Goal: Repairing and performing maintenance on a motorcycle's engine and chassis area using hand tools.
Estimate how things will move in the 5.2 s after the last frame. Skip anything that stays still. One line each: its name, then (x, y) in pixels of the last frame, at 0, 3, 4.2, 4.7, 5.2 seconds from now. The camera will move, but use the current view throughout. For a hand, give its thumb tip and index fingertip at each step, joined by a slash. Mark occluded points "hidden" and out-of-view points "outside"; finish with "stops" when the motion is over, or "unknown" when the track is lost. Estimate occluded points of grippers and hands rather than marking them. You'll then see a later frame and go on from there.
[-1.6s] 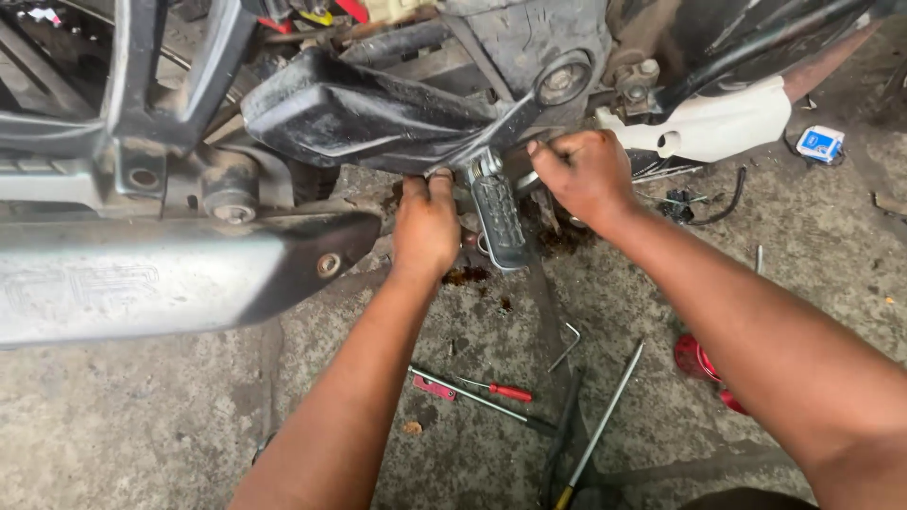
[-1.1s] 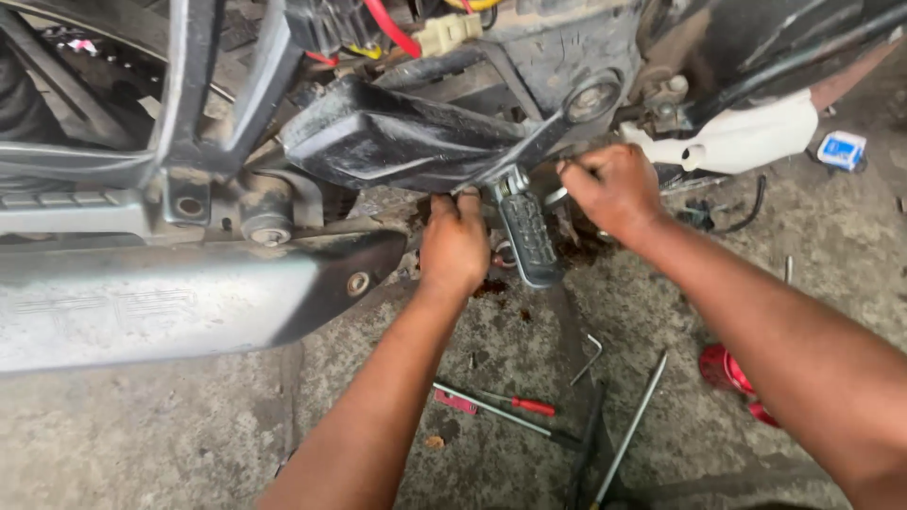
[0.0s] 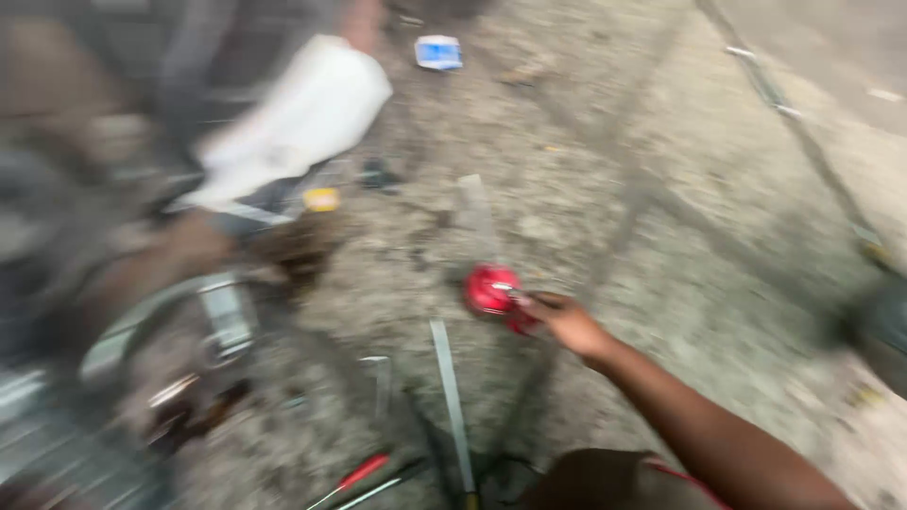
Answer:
red oil can: (496, 293) hidden (202, 419) (169, 416) (175, 452)

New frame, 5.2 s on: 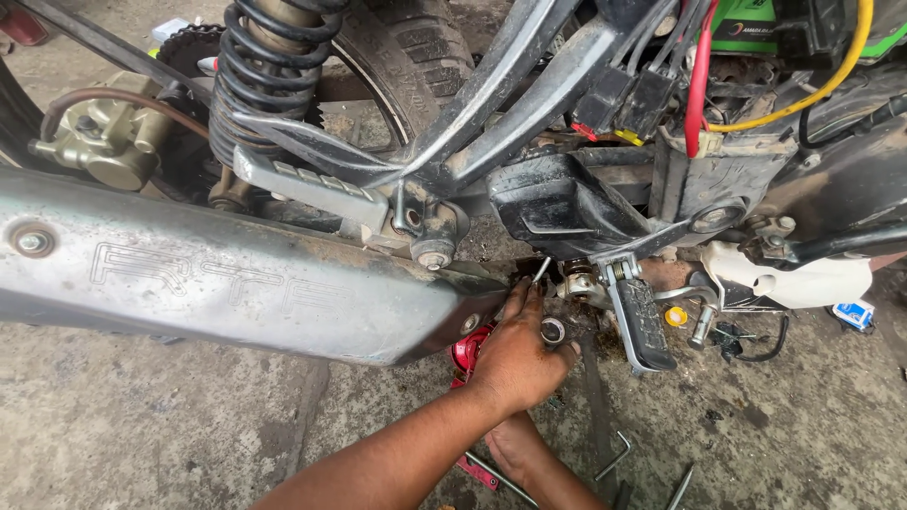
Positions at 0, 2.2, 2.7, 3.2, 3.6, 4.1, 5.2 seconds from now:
bent metal kick-start lever: (680, 292) (680, 292) (680, 292) (680, 292) (729, 323) (719, 318) (720, 311)
right hand: (473, 391)/(467, 378) outside unknown

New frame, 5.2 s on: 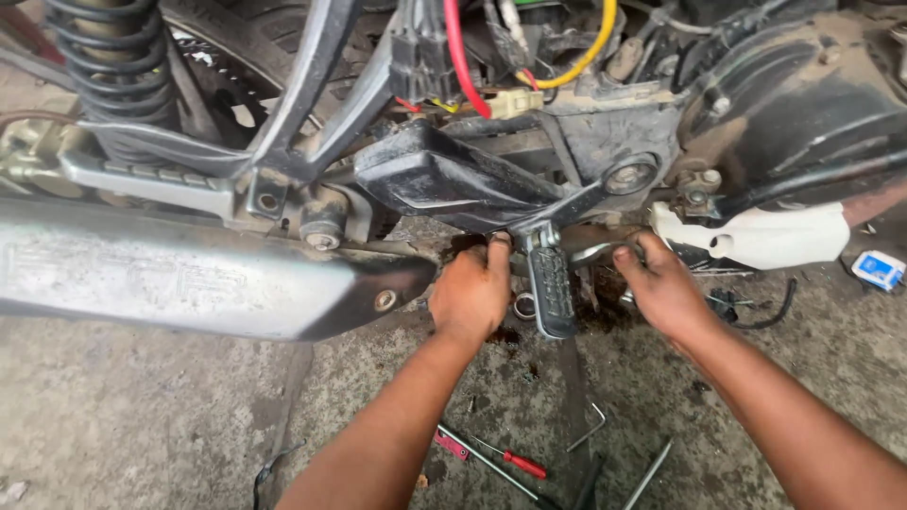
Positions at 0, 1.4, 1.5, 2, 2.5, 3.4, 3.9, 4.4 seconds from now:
bent metal kick-start lever: (592, 254) (585, 265) (587, 261) (591, 261) (589, 249) (575, 262) (590, 293) (605, 349)
left hand: (499, 232)/(497, 264) (504, 238)/(493, 262) (505, 240)/(493, 265) (508, 240)/(499, 270) (479, 251)/(477, 245) (497, 283)/(490, 244) (530, 336)/(523, 313) (495, 313)/(497, 304)
right hand: (617, 249)/(613, 255) (617, 234)/(620, 259) (616, 235)/(624, 267) (619, 231)/(630, 259) (613, 229)/(631, 267) (612, 234)/(625, 256) (619, 245)/(632, 277) (643, 304)/(661, 332)

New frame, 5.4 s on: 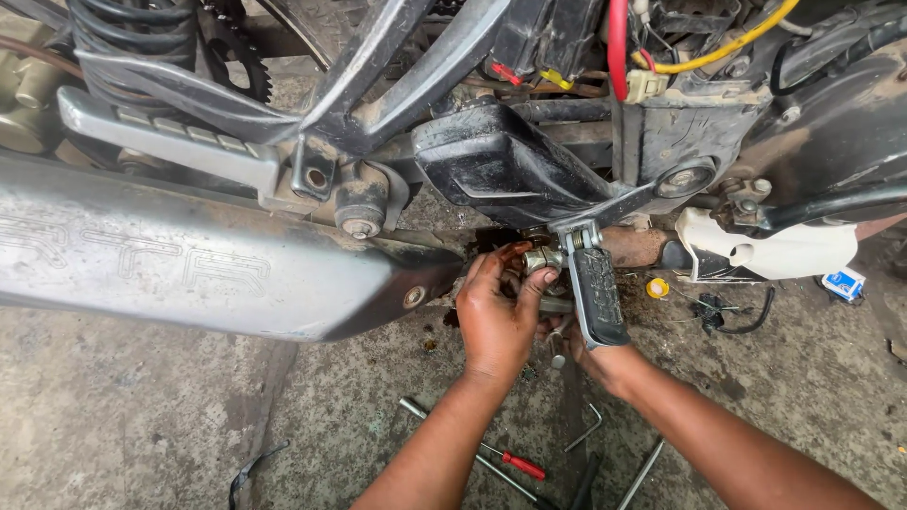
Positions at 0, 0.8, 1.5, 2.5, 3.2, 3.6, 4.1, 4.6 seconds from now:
bent metal kick-start lever: (558, 303) (552, 291) (549, 300) (607, 273) (616, 274) (610, 278) (614, 287) (617, 280)
right hand: (576, 307)/(565, 320) (581, 294)/(574, 276) (579, 315)/(570, 294) (601, 289)/(597, 274) (600, 292)/(600, 283) (597, 294)/(592, 283) (601, 304)/(599, 291) (602, 300)/(601, 286)

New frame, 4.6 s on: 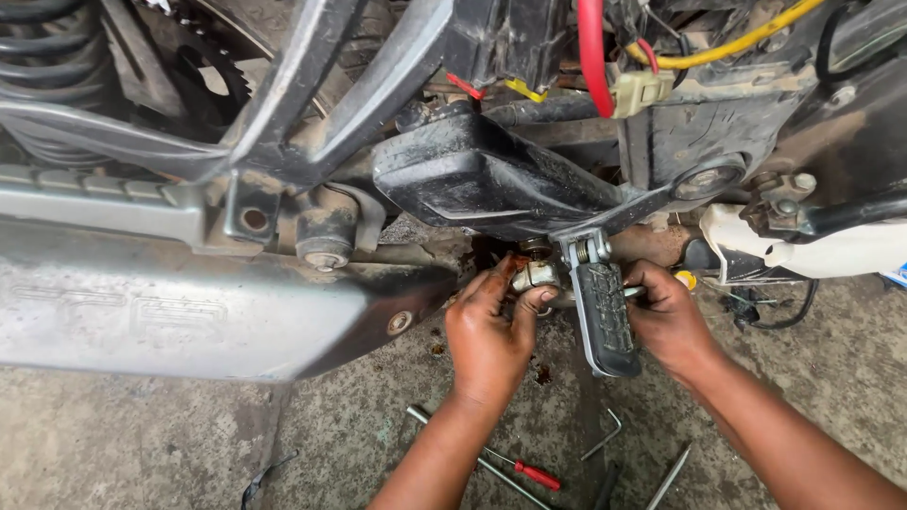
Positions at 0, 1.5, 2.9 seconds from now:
bent metal kick-start lever: (629, 292) (624, 282) (613, 309)
left hand: (546, 287)/(515, 255) (534, 296)/(515, 276) (493, 405)/(498, 355)
right hand: (616, 308)/(613, 294) (655, 258)/(637, 282) (655, 297)/(629, 312)

